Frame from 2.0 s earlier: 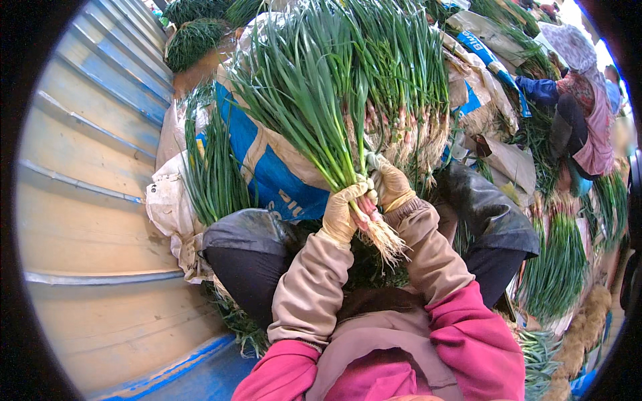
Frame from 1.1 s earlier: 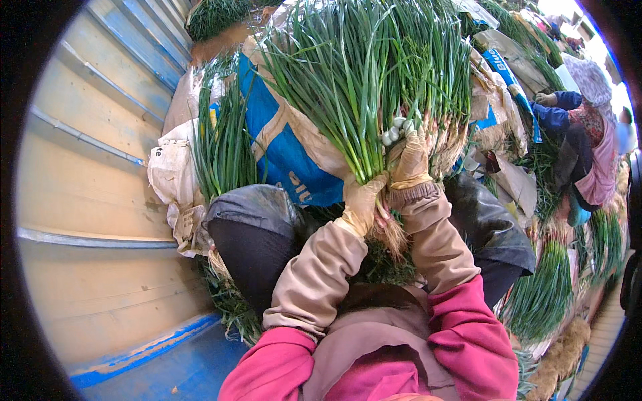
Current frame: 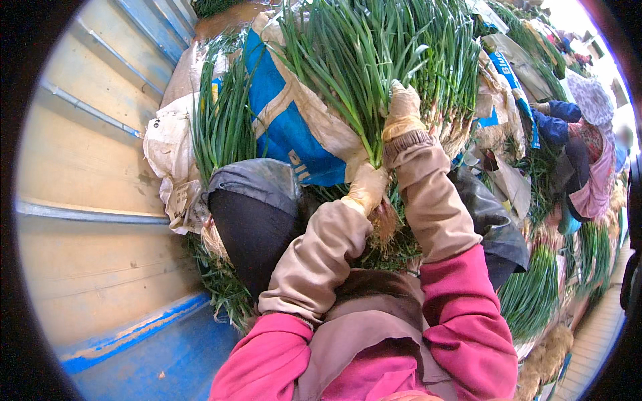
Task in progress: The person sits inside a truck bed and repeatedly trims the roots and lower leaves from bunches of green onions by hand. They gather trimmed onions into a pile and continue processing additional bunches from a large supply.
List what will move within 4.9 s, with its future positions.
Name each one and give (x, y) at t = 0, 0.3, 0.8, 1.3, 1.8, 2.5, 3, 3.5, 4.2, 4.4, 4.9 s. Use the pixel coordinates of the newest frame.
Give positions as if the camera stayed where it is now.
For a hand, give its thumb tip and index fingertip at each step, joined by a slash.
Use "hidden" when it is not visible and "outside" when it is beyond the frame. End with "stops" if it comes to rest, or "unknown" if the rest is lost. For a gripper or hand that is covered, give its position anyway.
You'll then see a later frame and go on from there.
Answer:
large bunch of green onions: (359, 110) (374, 114) (350, 101) (364, 104) (366, 109) (353, 106) (371, 115) (367, 115) (379, 114) (376, 113) (371, 114)
left hand: (387, 163)/(388, 174) (388, 168)/(389, 176) (374, 143)/(386, 150) (390, 157)/(393, 144) (393, 159)/(398, 156) (383, 155)/(390, 141) (392, 162)/(401, 157) (390, 165)/(392, 159) (392, 173)/(397, 168) stops
right hand: (390, 78)/(384, 80) (447, 73)/(442, 73) (411, 151)/(411, 150) (428, 105)/(430, 108) (400, 170)/(406, 166) (431, 119)/(434, 119) (391, 181)/(394, 169) (396, 138)/(394, 133) (411, 147)/(399, 133) (418, 153)/(401, 141) (397, 145)/(395, 142)

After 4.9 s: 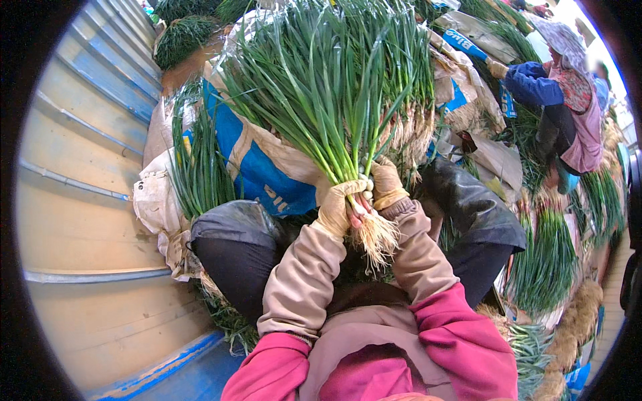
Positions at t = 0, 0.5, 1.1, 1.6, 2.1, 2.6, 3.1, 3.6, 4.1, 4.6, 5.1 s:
large bunch of green onions: (327, 135) (307, 133) (316, 129) (322, 129) (317, 137) (320, 137) (309, 127) (319, 136) (327, 138) stops
thin single green onion: hidden (400, 90) (506, 129) (531, 234) hidden hidden hidden hidden hidden hidden hidden
left hand: (361, 184)/(367, 182) (343, 175)/(356, 158) (352, 171)/(359, 157) (353, 172)/(358, 158) (361, 176)/(362, 159) (356, 169)/(363, 151) (341, 163)/(352, 146) (356, 171)/(362, 156) (362, 177)/(370, 174) (368, 187)/(371, 195) (355, 188)/(359, 180)
right hand: (366, 157)/(363, 154) (390, 136)/(395, 135) (512, 165)/(511, 158) (516, 250)/(520, 244) (375, 123)/(381, 119) (419, 127)/(415, 125) (407, 234)/(402, 228) (399, 123)/(401, 120) (385, 165)/(378, 169) (369, 163)/(369, 157) (367, 149)/(358, 146)

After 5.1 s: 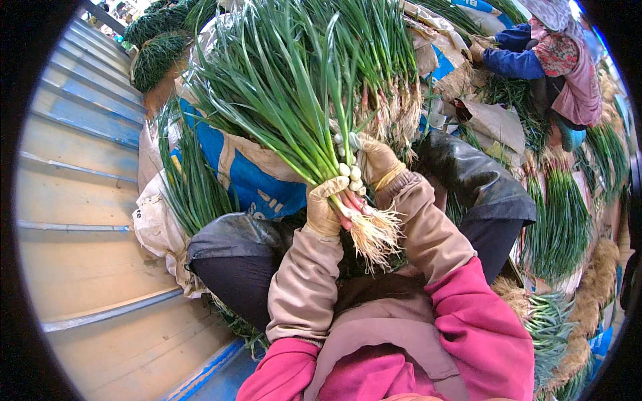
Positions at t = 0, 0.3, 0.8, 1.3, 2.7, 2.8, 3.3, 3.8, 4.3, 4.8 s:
large bunch of green onions: (303, 138) (289, 141) (296, 134) (282, 137) (302, 138) (300, 138) (305, 134) (304, 129) (275, 128) (287, 130)
left hand: (342, 181)/(345, 172) (329, 182)/(330, 174) (335, 170)/(350, 168) (326, 171)/(334, 157) (336, 177)/(349, 169) (338, 176)/(349, 169) (329, 181)/(341, 172) (343, 171)/(348, 170) (306, 167)/(325, 132) (325, 162)/(345, 156)
right hand: (349, 137)/(340, 135) (353, 172)/(352, 164) (363, 163)/(369, 154) (383, 129)/(384, 125) (355, 148)/(350, 145) (356, 149)/(353, 147) (348, 131)/(333, 136) (350, 143)/(353, 142) (391, 98)/(392, 93) (391, 124)/(389, 124)

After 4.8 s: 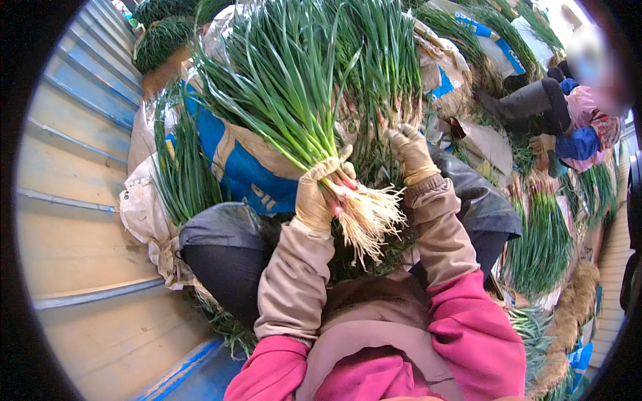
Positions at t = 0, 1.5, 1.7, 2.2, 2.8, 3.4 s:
large bunch of green onions: (296, 125) (306, 132) (307, 134) (308, 135) (307, 130) (286, 123)
left hand: (329, 162)/(348, 158) (320, 178)/(339, 170) (322, 179)/(340, 172) (327, 181)/(342, 172) (338, 171)/(353, 176) (315, 171)/(334, 147)
right hand: (392, 133)/(390, 133) (355, 146)/(334, 130) (355, 146)/(335, 140) (353, 155)/(353, 153) (363, 126)/(358, 130) (382, 126)/(385, 123)

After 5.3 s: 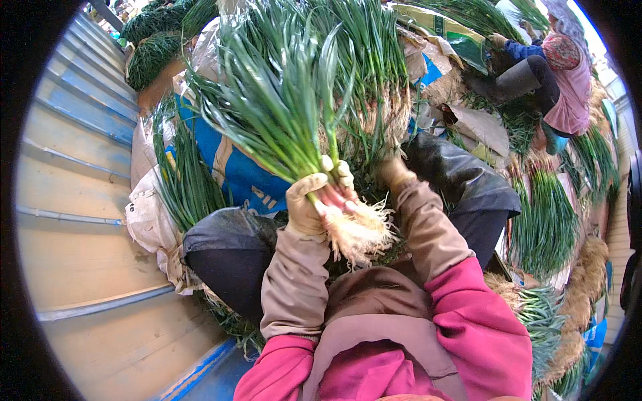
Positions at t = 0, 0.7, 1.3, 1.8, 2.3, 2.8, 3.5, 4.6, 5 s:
large bunch of green onions: (289, 135) (284, 135) (292, 134) (291, 136) (296, 129) (290, 131) (77, 178) (175, 155) (175, 155)
heap of untrimmed green onions: (366, 60) (366, 60) (366, 60) (366, 60) (366, 60) (366, 60) (366, 60) (366, 60) (298, 53)
left hand: (329, 178)/(338, 163) (322, 168)/(334, 143) (325, 168)/(338, 154) (325, 171)/(335, 158) (326, 173)/(334, 161) (330, 181)/(343, 167) (82, 180)/(95, 157) (167, 231)/(172, 236) (258, 99)/(234, 106)
right hand: (388, 162)/(389, 160) (375, 86)/(378, 82) (361, 168)/(362, 165) (361, 112)/(350, 118) (358, 90)/(357, 102) (363, 119)/(359, 118) (503, 176)/(503, 170) (364, 120)/(364, 108) (374, 102)/(385, 91)

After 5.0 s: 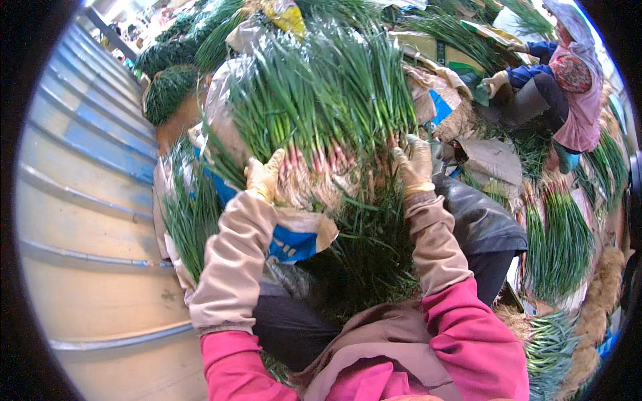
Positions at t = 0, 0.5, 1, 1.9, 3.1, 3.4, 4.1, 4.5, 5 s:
heap of untrimmed green onions: (316, 120) (341, 108) (333, 110) (324, 119) stops
small bunch of green onions: hidden hidden hidden (356, 162) (302, 197) (312, 202) (312, 207) (324, 217) (335, 220)
single green onion: hidden hidden hidden hidden (320, 129) (334, 144) (332, 186) hidden hidden
left hand: (282, 152)/(260, 156) (318, 151)/(294, 148) (324, 151)/(313, 147) (360, 200)/(372, 200) (328, 217)/(332, 211) (338, 216)/(346, 208) (333, 221)/(341, 220) (338, 232)/(345, 234) (351, 240)/(355, 241)
right hand: (394, 152)/(405, 140) (381, 145)/(402, 126) (391, 132)/(414, 116) (365, 185)/(363, 186) (329, 173)/(336, 147) (363, 185)/(364, 182) (351, 216)/(354, 211) (346, 218)/(339, 216) (365, 183)/(366, 193)

